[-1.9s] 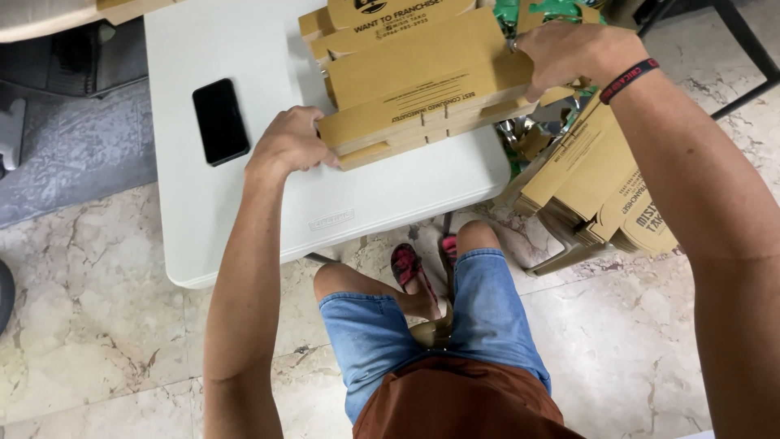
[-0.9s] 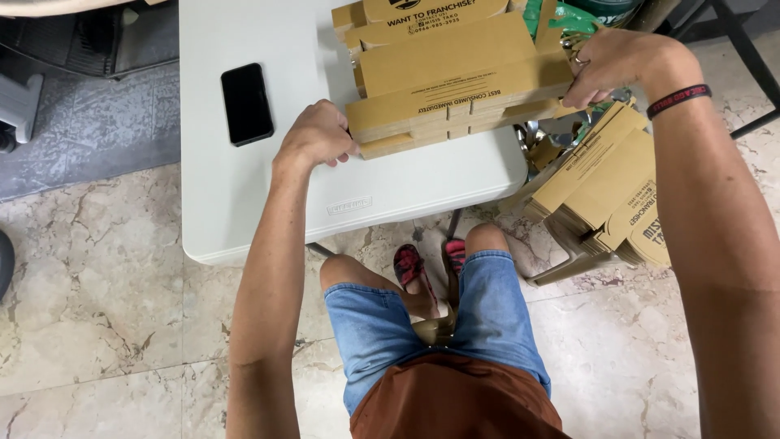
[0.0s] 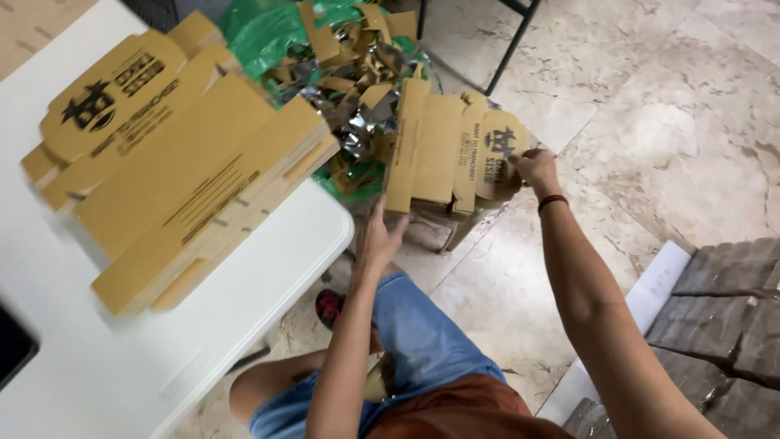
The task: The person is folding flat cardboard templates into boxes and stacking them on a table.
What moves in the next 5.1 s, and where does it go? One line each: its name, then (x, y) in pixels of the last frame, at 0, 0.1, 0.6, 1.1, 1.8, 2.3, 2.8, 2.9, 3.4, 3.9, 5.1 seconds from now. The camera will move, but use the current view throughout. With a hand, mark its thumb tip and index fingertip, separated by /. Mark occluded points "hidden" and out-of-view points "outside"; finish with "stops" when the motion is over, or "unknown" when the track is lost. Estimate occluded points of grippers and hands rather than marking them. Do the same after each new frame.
bundle of flat brown Misis Tako box templates: (448, 149) (447, 147) (450, 143) (450, 144) (492, 146) (470, 334) (273, 344) (209, 334) (152, 291) (169, 252) outside
left hand: (407, 215)/(383, 193) (405, 188)/(375, 169) (415, 185)/(391, 168) (414, 187)/(390, 172) (403, 217)/(397, 192) (368, 373)/(283, 325) (225, 424)/(213, 396) (160, 430)/(142, 409) (131, 372)/(88, 360) (154, 350)/(134, 346) outside
right hand: (505, 157)/(515, 160) (508, 161)/(522, 156) (500, 155)/(514, 165) (501, 152)/(517, 161) (533, 157)/(529, 139) (499, 301)/(545, 291) (278, 377)/(327, 335) (184, 359)/(184, 299) outside outside/(171, 106) outside

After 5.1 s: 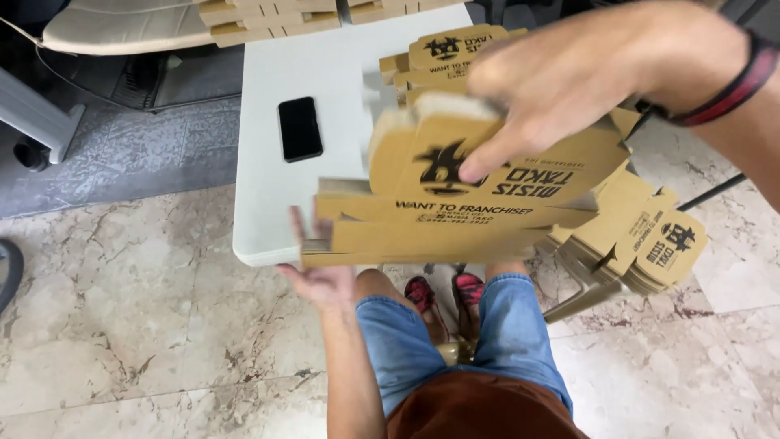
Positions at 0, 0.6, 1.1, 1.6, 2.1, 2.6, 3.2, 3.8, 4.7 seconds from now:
bundle of flat brown Misis Tako box templates: (461, 195) (450, 294) (432, 337) (413, 339) (426, 358) (402, 364) (431, 340) (441, 351) (425, 346)
left hand: (280, 268)/(292, 209) (433, 293)/(410, 324) (376, 333)/(375, 307) (359, 339)/(350, 329) (337, 343)/(293, 318) (411, 290)/(397, 317) (388, 285)/(390, 309) (424, 295)/(419, 293) (397, 302)/(386, 333)
right hand: (465, 177)/(534, 137) (500, 291)/(526, 322) (472, 268)/(485, 290) (433, 275)/(470, 284) (433, 311)/(469, 295) (430, 316)/(475, 298) (428, 334)/(460, 308) (423, 335)/(449, 325) (419, 343)/(445, 303)

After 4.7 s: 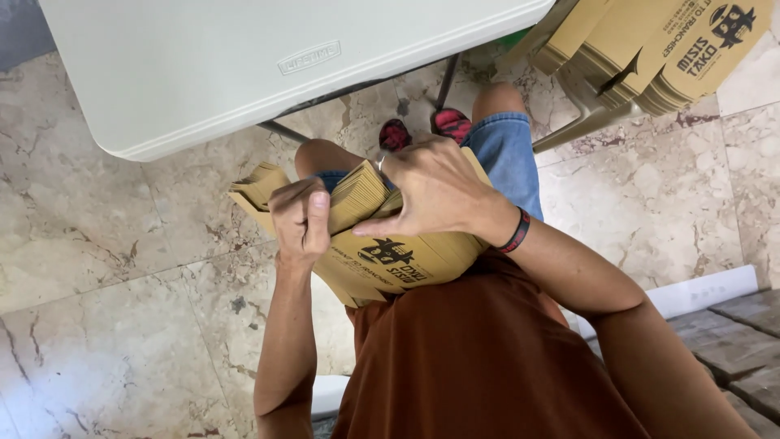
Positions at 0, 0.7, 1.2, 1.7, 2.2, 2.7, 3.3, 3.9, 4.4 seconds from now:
bundle of flat brown Misis Tako box templates: (363, 238) (363, 245) (384, 239) (387, 256) (388, 253) (383, 246) stops
left hand: (319, 190)/(317, 224) (304, 192)/(315, 226) (289, 200)/(309, 237) (275, 220)/(305, 254) (272, 225)/(305, 255) (272, 223)/(293, 253) stops
right hand: (350, 240)/(384, 180) (361, 241)/(395, 209) (518, 220)/(459, 201) (476, 254)/(452, 247) (468, 247)/(455, 246) (463, 262)/(432, 223) (462, 250)/(434, 221) (459, 263)/(433, 227) (460, 253)/(431, 221)

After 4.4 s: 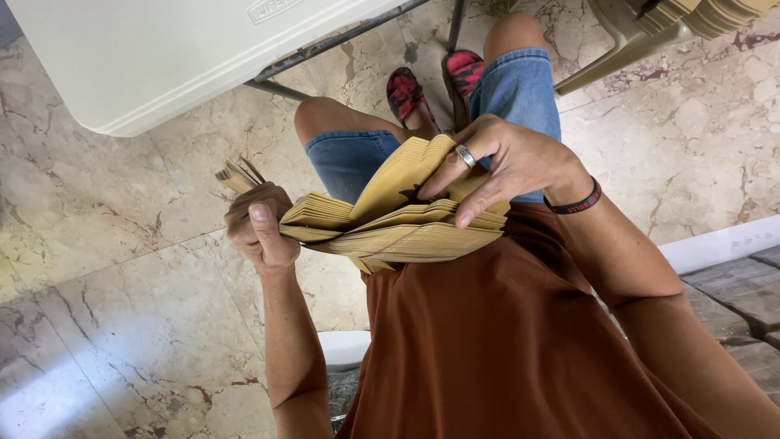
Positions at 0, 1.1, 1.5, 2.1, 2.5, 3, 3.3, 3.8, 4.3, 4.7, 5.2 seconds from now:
left hand: (258, 208)/(287, 235) (258, 206)/(287, 233) (257, 200)/(288, 228) (260, 200)/(289, 228) (260, 197)/(289, 225) (263, 199)/(289, 228) (264, 201)/(288, 228) (266, 195)/(272, 229) stops
right hand: (461, 225)/(428, 192) (439, 200)/(410, 174) (480, 199)/(415, 196) (492, 183)/(423, 194) (466, 241)/(421, 189) (448, 237)/(419, 189) (445, 234)/(419, 190) (441, 222)/(394, 186) (436, 234)/(395, 181) (412, 185)/(395, 156) (421, 246)/(384, 191)

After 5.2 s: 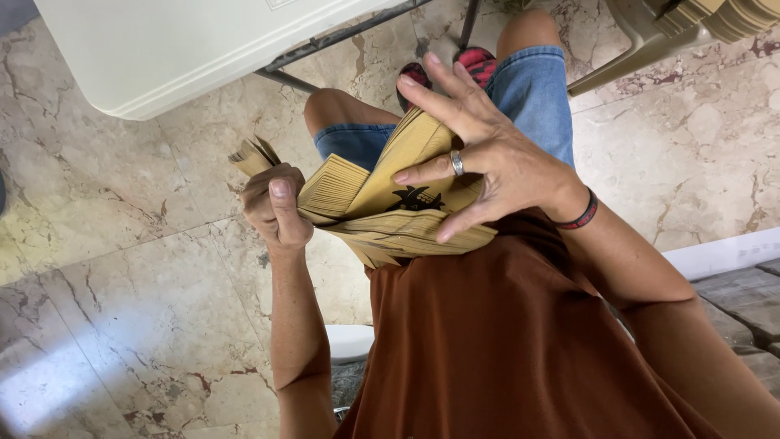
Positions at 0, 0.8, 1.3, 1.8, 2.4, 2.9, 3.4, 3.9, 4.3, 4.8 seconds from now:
right hand: (430, 239)/(396, 181) (411, 188)/(397, 157) (429, 247)/(389, 186) (434, 232)/(394, 183) (415, 178)/(381, 184) (423, 241)/(387, 186) (427, 230)/(391, 183) (420, 178)/(380, 188) (418, 256)/(380, 193) (425, 247)/(385, 197)

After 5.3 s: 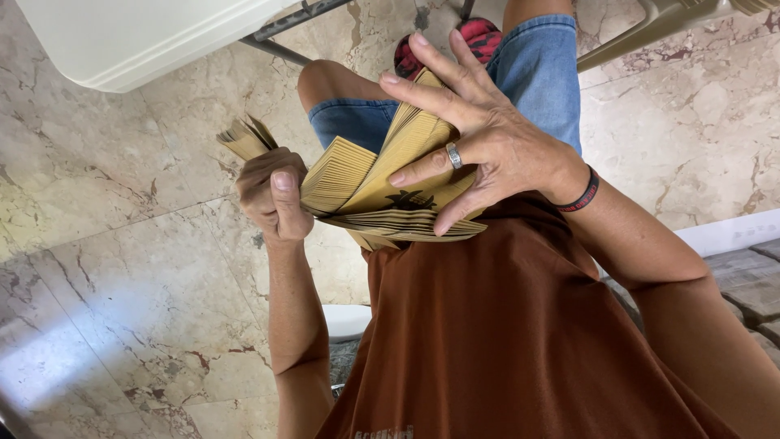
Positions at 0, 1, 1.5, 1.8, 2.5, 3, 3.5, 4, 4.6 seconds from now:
bundle of flat brown Misis Tako box templates: (370, 187) (371, 192) (373, 192) (372, 192) (373, 192) (374, 191) (373, 191) (371, 168) (371, 161)
left hand: (282, 170)/(285, 202) (283, 175)/(290, 206) (284, 174)/(290, 203) (284, 174)/(289, 203) (282, 170)/(299, 195) (285, 175)/(295, 201) (287, 176)/(294, 204) (289, 122)/(300, 167) (293, 114)/(298, 160)
right hand: (433, 234)/(389, 180) (432, 229)/(392, 185) (431, 235)/(393, 185) (430, 229)/(393, 185) (426, 200)/(384, 194) (426, 251)/(391, 199) (424, 236)/(394, 202) (427, 168)/(392, 157) (417, 183)/(393, 140)

